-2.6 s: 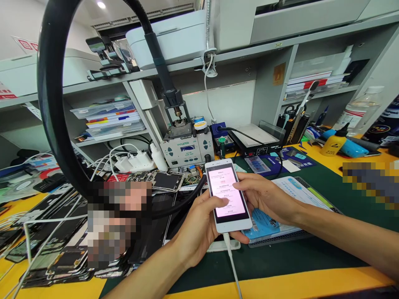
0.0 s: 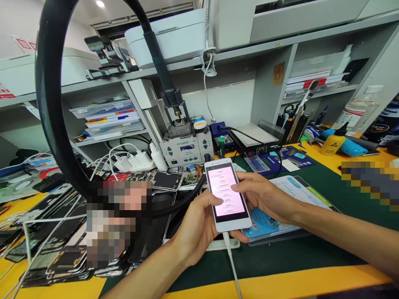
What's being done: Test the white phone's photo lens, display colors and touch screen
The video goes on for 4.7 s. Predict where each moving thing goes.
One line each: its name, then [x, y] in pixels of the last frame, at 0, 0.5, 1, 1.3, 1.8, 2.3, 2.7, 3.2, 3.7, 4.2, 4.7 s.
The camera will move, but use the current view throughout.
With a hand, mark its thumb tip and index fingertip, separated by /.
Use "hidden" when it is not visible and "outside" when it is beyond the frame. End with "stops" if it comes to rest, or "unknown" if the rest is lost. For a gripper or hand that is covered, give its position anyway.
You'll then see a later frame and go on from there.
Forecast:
left hand: [223, 199]/[230, 179] [224, 211]/[231, 181] [227, 214]/[232, 183] [227, 215]/[232, 184] [227, 217]/[233, 184] [223, 215]/[234, 183] [217, 210]/[232, 178] [210, 200]/[234, 178] [211, 199]/[232, 177] [211, 197]/[231, 177] [212, 186]/[234, 177]
right hand: [230, 187]/[218, 184] [232, 176]/[224, 185] [231, 182]/[219, 181] [231, 181]/[219, 181] [232, 182]/[220, 182] [237, 186]/[222, 181] [236, 196]/[222, 181] [236, 204]/[221, 182] [233, 206]/[218, 182] [235, 195]/[218, 181] [233, 191]/[218, 179]

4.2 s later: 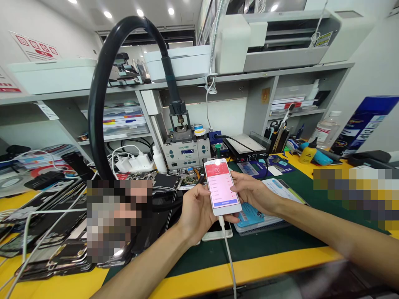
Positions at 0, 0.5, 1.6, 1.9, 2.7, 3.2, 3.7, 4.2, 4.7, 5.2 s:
white smartphone: [221, 186] [221, 187] [221, 187] [221, 190] [225, 182] [228, 181] [219, 186] [220, 188] [225, 183] [223, 184]
left hand: [211, 191]/[227, 176] [211, 182]/[229, 176] [208, 178]/[226, 175] [208, 177]/[231, 181] [203, 173]/[228, 173] stops
right hand: [230, 189]/[216, 179] [229, 186]/[216, 177] [225, 183]/[216, 178] [227, 177]/[216, 180] [232, 166]/[218, 173] [236, 162]/[220, 173] [235, 166]/[216, 175] [233, 168]/[217, 175] [237, 162]/[221, 173] [236, 161]/[221, 171]

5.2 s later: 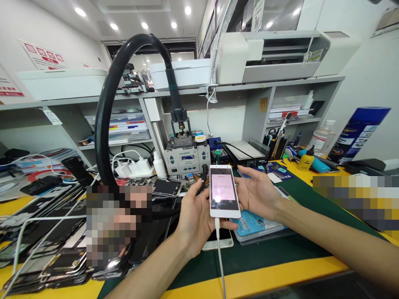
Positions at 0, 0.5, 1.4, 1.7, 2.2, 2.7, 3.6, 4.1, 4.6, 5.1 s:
white smartphone: [224, 191] [222, 189] [219, 188] [217, 181] [211, 153] [219, 150] [208, 160] [212, 159] stops
white charging cable: [220, 257] [220, 257] [220, 257] [220, 257] [220, 257] [228, 257] [229, 269] [231, 266] [240, 261] [238, 266]
left hand: [204, 181]/[224, 182] [203, 178]/[222, 180] [197, 173]/[218, 174] [192, 168]/[217, 167] [183, 144]/[212, 143] [195, 144]/[222, 138] [185, 154]/[215, 153] [198, 157]/[218, 150] [204, 158]/[212, 152] [200, 156]/[218, 147]
right hand: [237, 168]/[221, 178] [238, 168]/[221, 178] [237, 169]/[221, 178] [235, 173]/[219, 181] [221, 210]/[211, 213] [212, 205]/[211, 211] [214, 226]/[209, 234] [217, 221]/[209, 230] [229, 220]/[220, 230] [225, 224]/[215, 231]

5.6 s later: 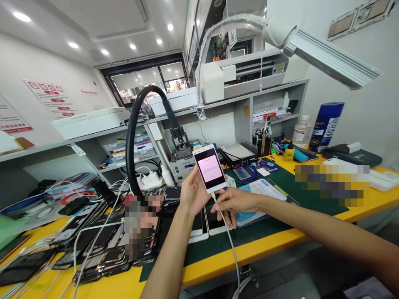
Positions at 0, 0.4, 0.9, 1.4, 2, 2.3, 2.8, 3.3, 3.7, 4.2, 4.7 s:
white charging cable: [231, 242] [231, 242] [229, 241] [228, 240] [228, 240] [227, 240] [227, 241] [230, 237] [231, 236] [234, 234] [237, 221]
left hand: [199, 165]/[214, 158] [201, 168]/[219, 163] [202, 167]/[219, 161] [202, 167]/[217, 161] [201, 168]/[214, 161] [200, 167]/[218, 161] [202, 169]/[219, 168] [197, 166]/[215, 161] [197, 165]/[215, 160] [195, 166]/[213, 167] [199, 166]/[216, 167]
right hand: [217, 209]/[213, 215] [214, 208]/[214, 214] [213, 208]/[213, 212] [213, 208]/[213, 214] [214, 210]/[215, 219] [216, 210]/[212, 216] [216, 214]/[215, 221] [216, 208]/[214, 214] [216, 206]/[214, 214] [218, 209]/[219, 217] [226, 195]/[216, 184]

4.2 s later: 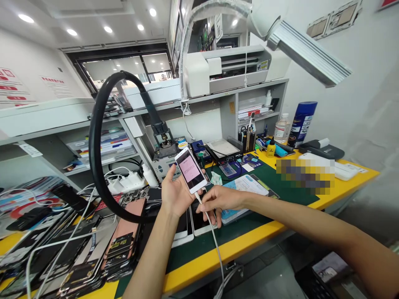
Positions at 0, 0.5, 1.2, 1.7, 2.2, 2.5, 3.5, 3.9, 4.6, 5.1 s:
white smartphone: [190, 170] [196, 171] [209, 177] [209, 179] [207, 187] stops
white charging cable: [216, 241] [204, 227] stops
left hand: [178, 165]/[198, 166] [183, 165]/[201, 165] [197, 169]/[214, 170] [198, 170]/[214, 170] [195, 178]/[212, 177] [194, 178]/[211, 177] [191, 178]/[212, 178] [194, 179]/[211, 177] stops
right hand: [203, 210]/[203, 217] [211, 194]/[201, 182] [213, 178]/[204, 172] [214, 179]/[204, 175] [211, 186]/[201, 183] [212, 187]/[202, 185] [209, 186]/[201, 184] [209, 186]/[201, 185] [209, 184]/[200, 184] [211, 191]/[201, 184]

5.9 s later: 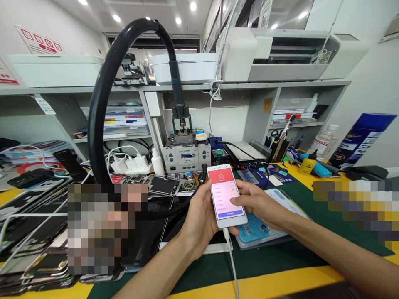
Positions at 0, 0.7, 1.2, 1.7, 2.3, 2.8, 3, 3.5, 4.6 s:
right hand: [228, 200]/[218, 185] [230, 187]/[220, 185] [229, 197]/[220, 187] [227, 191]/[219, 186] [232, 207]/[219, 187] [228, 190]/[218, 186] stops

